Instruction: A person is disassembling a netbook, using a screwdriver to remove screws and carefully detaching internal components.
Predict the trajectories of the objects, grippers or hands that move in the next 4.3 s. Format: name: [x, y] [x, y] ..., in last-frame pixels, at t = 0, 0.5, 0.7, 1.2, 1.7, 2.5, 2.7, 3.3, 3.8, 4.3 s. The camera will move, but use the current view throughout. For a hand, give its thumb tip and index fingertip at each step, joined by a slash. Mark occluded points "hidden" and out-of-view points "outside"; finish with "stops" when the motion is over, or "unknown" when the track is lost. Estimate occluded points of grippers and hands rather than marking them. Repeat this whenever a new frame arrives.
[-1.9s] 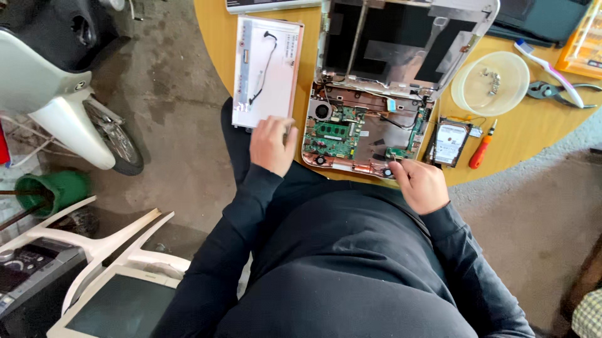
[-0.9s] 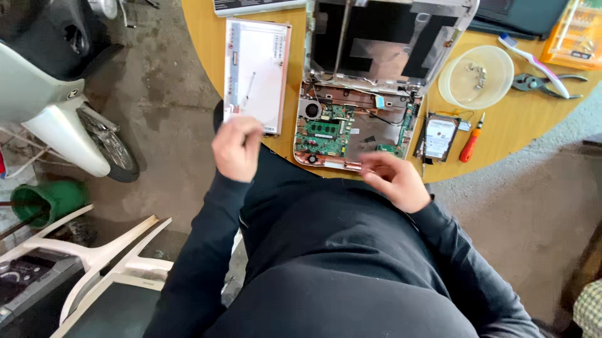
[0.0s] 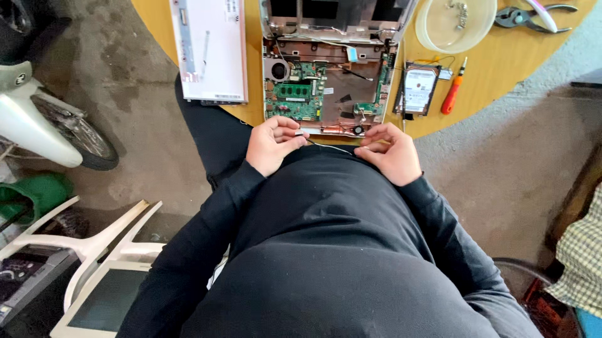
black and grey wire cable: [329, 146] [337, 130] [334, 130] [329, 134] [328, 126] [325, 132] [323, 133] [330, 133] stops
left hand: [306, 141]/[298, 124] [303, 124]/[304, 117] [302, 124]/[304, 115] [297, 121]/[299, 118] [298, 114]/[300, 112] [294, 119]/[293, 116] [296, 118]/[297, 117] [302, 115]/[303, 118] [305, 116]/[302, 120] [305, 114]/[299, 123]
right hand: [359, 153]/[367, 134] [368, 128]/[384, 122] [367, 125]/[381, 119] [361, 144]/[362, 133] [362, 130]/[362, 132] [350, 139]/[348, 141] [353, 141]/[350, 143] [357, 145]/[354, 146] stops

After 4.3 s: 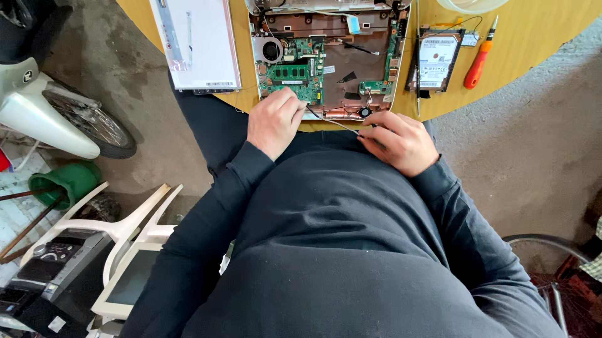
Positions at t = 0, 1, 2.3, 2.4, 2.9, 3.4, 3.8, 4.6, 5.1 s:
black and grey wire cable: [332, 122] [326, 117] [313, 105] [313, 105] [345, 120] [356, 122] [362, 109] [369, 105] [367, 107]
left hand: [303, 101]/[296, 111] [298, 102]/[293, 104] [299, 101]/[295, 104] [298, 101]/[296, 104] [314, 108]/[311, 112] [352, 113]/[346, 114] [358, 103]/[351, 107] [372, 87]/[368, 92] [367, 88]/[374, 83]
right hand: [362, 133]/[361, 136] [342, 121]/[342, 116] [316, 96]/[320, 99] [317, 96]/[321, 99] [380, 132]/[378, 121] [373, 130]/[375, 126] [377, 110]/[381, 100] [378, 101]/[394, 100] [379, 100]/[393, 99]

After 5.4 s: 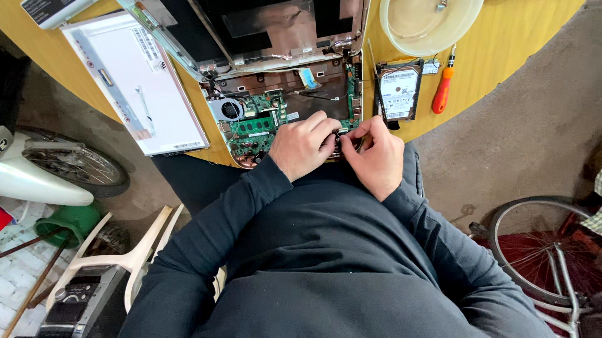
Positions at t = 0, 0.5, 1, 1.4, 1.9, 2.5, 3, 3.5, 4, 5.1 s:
black and grey wire cable: [340, 135] [341, 135] [342, 133] [344, 130] [344, 128] [343, 133] [295, 168] stops
small white ribbon cable: [145, 109] [145, 109] [145, 109] [145, 109] [145, 109] [145, 109] [145, 109] [146, 111] [207, 151] [292, 171]
left hand: [333, 134]/[336, 130] [336, 129]/[335, 130] [338, 127]/[333, 130] [338, 129]/[333, 131] [337, 132]/[334, 127] [338, 134]/[335, 126] [283, 181]/[275, 185] [159, 136]/[142, 140] [203, 159]/[198, 165] [292, 172]/[287, 174]
right hand: [346, 139]/[360, 136] [346, 139]/[359, 135] [346, 138]/[359, 131] [353, 133]/[362, 131] [353, 132]/[360, 127] [351, 134]/[359, 127] [343, 156]/[349, 155] [342, 165]/[348, 161] [336, 171]/[341, 166] [296, 174]/[297, 174]

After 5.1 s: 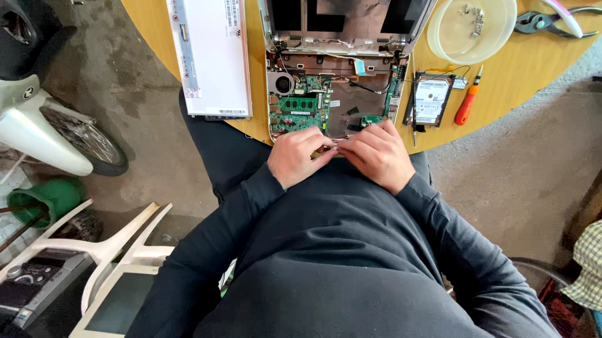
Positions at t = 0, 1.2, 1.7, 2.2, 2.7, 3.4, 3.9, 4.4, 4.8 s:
small white ribbon cable: [336, 144] [322, 144] stops
orange-handled screwdriver: [468, 100] [493, 101] [365, 112] [351, 130] stops
left hand: [335, 146]/[330, 148] [321, 155]/[320, 156] [323, 155]/[320, 157] [320, 152]/[315, 156] stops
right hand: [341, 145]/[342, 145] [493, 114]/[489, 112] [359, 107]/[362, 106] [328, 125]/[346, 125] [330, 124]/[348, 127] stops

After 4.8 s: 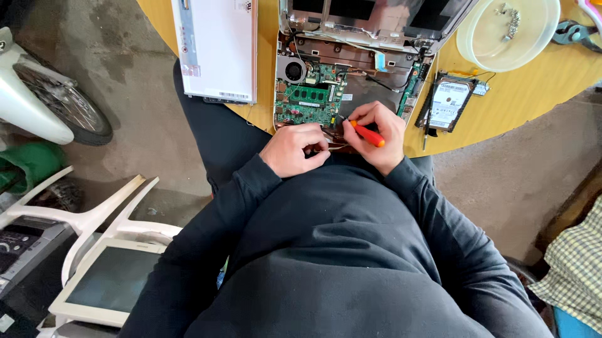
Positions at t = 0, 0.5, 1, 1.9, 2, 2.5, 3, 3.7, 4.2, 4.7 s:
small white ribbon cable: [330, 138] [333, 142] [339, 134] [336, 114] [337, 113] [337, 111] [337, 111] [348, 109] stops
orange-handled screwdriver: [364, 132] [370, 132] [366, 146] [360, 130] [360, 128] [357, 129] [359, 126] [369, 127] [374, 120] [366, 124]
left hand: [327, 149]/[321, 153] [329, 148]/[325, 150] [335, 134]/[333, 134] [328, 122]/[326, 115] [328, 121]/[326, 115] [329, 123]/[329, 113] [330, 124]/[330, 114] [341, 133]/[344, 111] [338, 137]/[344, 111] [333, 141]/[341, 112]
right hand: [344, 121]/[362, 128] [350, 118]/[362, 121] [347, 128]/[346, 135] [348, 111]/[347, 113] [347, 111]/[346, 111] [345, 111]/[345, 111] [343, 110]/[346, 111] [360, 107]/[354, 106] [350, 113]/[359, 110] [344, 114]/[358, 116]

